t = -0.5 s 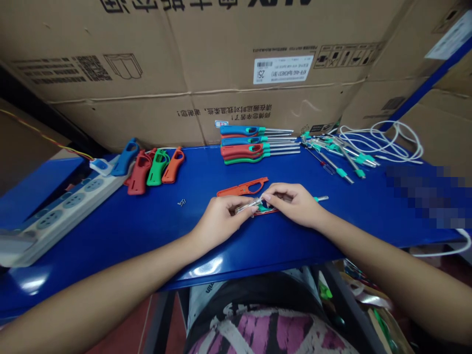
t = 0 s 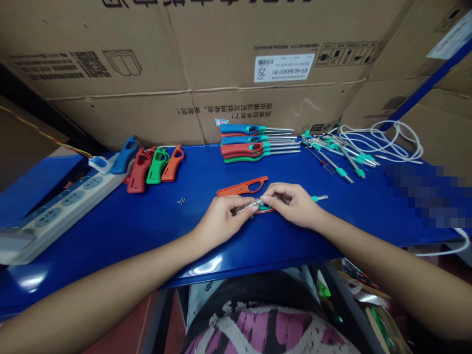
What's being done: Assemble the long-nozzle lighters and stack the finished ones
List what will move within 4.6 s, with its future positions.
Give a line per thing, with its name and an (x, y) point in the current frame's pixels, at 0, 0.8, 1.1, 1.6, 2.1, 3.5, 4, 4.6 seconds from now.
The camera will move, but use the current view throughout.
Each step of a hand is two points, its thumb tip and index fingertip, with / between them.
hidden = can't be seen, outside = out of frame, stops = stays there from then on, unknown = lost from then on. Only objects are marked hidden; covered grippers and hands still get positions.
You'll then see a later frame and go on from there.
orange long-nozzle lighter body: (265, 207) (262, 207) (262, 208) (252, 210) (249, 210) (254, 209) (259, 207) (259, 208)
left hand: (257, 208)/(262, 207) (244, 215)/(244, 210) (242, 213)/(244, 212) (243, 213)/(243, 213) (241, 212)/(242, 214) (241, 213)/(240, 208) (246, 218)/(256, 214) (246, 216)/(258, 214)
right hand: (261, 198)/(264, 204) (269, 183)/(265, 191) (268, 185)/(264, 191) (263, 211)/(248, 209) (261, 214)/(247, 214) (274, 198)/(266, 194) (269, 208)/(272, 206) (270, 207)/(271, 206)

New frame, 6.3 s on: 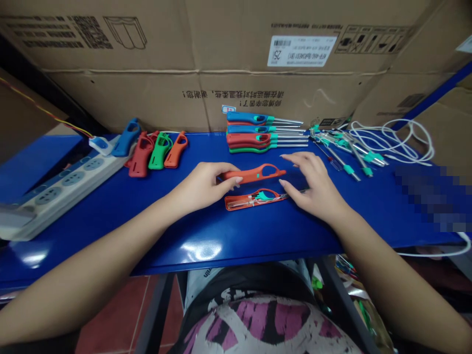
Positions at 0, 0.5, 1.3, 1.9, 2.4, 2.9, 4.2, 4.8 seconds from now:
orange long-nozzle lighter body: (261, 200) (261, 200) (263, 199) (263, 199) (263, 198) (266, 193) stops
orange lighter cover half: (254, 175) (254, 184) (256, 197) (256, 199) (258, 198) hidden hidden hidden
left hand: (244, 180)/(244, 179) (247, 190)/(243, 183) (246, 209)/(246, 201) (246, 210)/(247, 201) (242, 208)/(241, 203) (256, 200)/(247, 196) (252, 198)/(252, 183) (257, 202)/(255, 193)
right hand: (284, 180)/(280, 160) (279, 187)/(278, 183) (278, 201)/(280, 195) (279, 201)/(279, 198) (279, 202)/(280, 198) (278, 195)/(283, 194) (276, 195)/(269, 186) (277, 195)/(269, 188)

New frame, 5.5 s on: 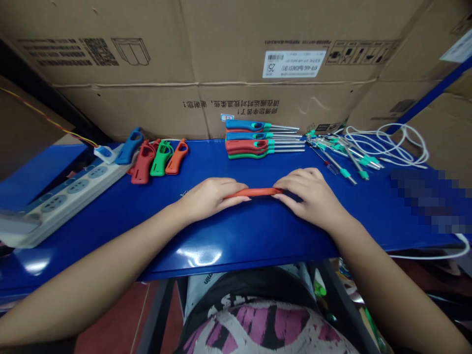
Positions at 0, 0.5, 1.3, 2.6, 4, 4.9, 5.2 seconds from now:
orange long-nozzle lighter body: (260, 193) (261, 197) (260, 196) (262, 195) (257, 206) stops
small purple-handled screwdriver: (329, 165) (329, 165) (329, 165) (329, 165) (226, 170) (200, 172) (203, 165)
left hand: (247, 202)/(250, 192) (253, 203)/(252, 195) (250, 201)/(250, 197) (249, 206)/(251, 187) (248, 213)/(256, 204) (247, 213)/(256, 206) (250, 213)/(260, 206)
right hand: (275, 195)/(275, 191) (272, 198)/(273, 196) (274, 197)/(271, 194) (279, 192)/(276, 188) (223, 163)/(224, 163) (198, 169)/(196, 167) (203, 161)/(203, 159)

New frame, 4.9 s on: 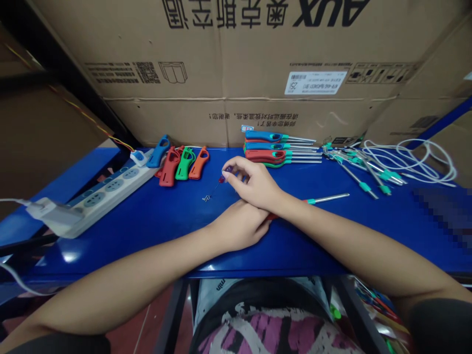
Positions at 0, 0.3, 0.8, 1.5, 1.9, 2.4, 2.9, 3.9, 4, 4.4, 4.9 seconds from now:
orange long-nozzle lighter body: (274, 215) (277, 214) (294, 208) (294, 208) (294, 208) (294, 208) (289, 208) (279, 212) stops
small purple-handled screwdriver: (226, 178) (230, 172) (296, 159) (298, 166) (300, 167) (299, 177) (290, 183) (282, 186) (283, 187) (280, 186) (283, 189)
left hand: (268, 220)/(276, 214) (270, 220)/(280, 213) (275, 195)/(272, 186) (275, 193)/(274, 191) (277, 201)/(276, 200) (281, 210)/(280, 213) (281, 215)/(282, 217) (272, 218)/(277, 212) (272, 219)/(276, 212) (271, 219)/(271, 215) (271, 219)/(272, 215)
right hand: (225, 175)/(223, 173) (232, 168)/(231, 166) (309, 145)/(308, 151) (305, 153)/(305, 159) (306, 152)/(301, 153) (300, 172)/(296, 153) (284, 191)/(276, 165) (274, 193)/(271, 166) (274, 194)/(271, 171) (276, 191)/(267, 167) (271, 193)/(268, 175)

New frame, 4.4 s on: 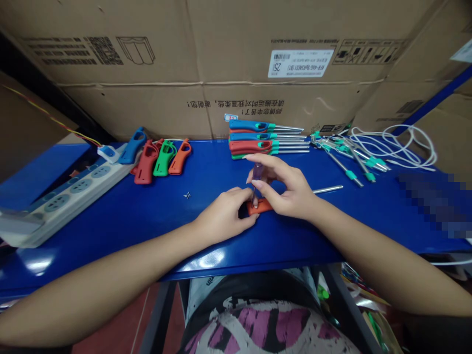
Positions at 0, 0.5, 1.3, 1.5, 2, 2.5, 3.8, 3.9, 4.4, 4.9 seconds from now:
small purple-handled screwdriver: (257, 180) (261, 182) (263, 181) (260, 182) (261, 181) (267, 182) (261, 183) (265, 185) (263, 186) (261, 184)
right hand: (257, 185)/(245, 159) (250, 188)/(247, 168) (255, 187)/(247, 173) (263, 179)/(245, 168) (257, 183)/(244, 170) (255, 186)/(249, 174) (258, 182)/(244, 177) (254, 191)/(248, 184) (258, 188)/(243, 181) (259, 185)/(246, 181)

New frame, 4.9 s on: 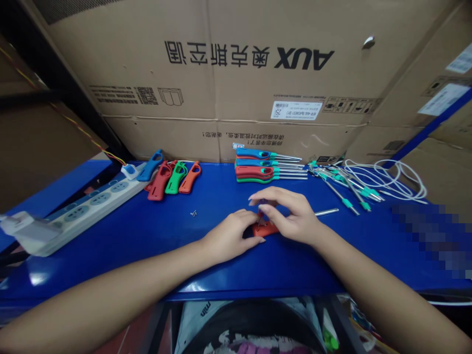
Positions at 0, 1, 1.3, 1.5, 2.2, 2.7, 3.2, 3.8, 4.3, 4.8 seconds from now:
orange long-nozzle lighter body: (267, 228) (263, 198) (261, 188) stops
small purple-handled screwdriver: (264, 207) (337, 180) (354, 177) (354, 177) (354, 177) (351, 180) (345, 182) (327, 192) stops
empty orange lighter casing: (190, 179) (190, 179) (190, 179) (190, 179) (190, 179) (190, 179) (192, 174) (225, 192) (262, 211) (263, 215)
left hand: (264, 241)/(264, 230) (240, 202)/(244, 194) (240, 193)/(240, 185) (239, 191)/(236, 183) (242, 191)/(236, 181) (241, 190)/(234, 180) (196, 183)/(183, 182) unknown
right hand: (263, 208)/(252, 203) (325, 182)/(318, 172) (343, 172)/(340, 166) (343, 171)/(340, 165) (341, 171)/(339, 165) (341, 175)/(336, 173) (338, 176)/(332, 175) (323, 195)/(319, 191) (287, 218)/(284, 205) (280, 223)/(282, 221)

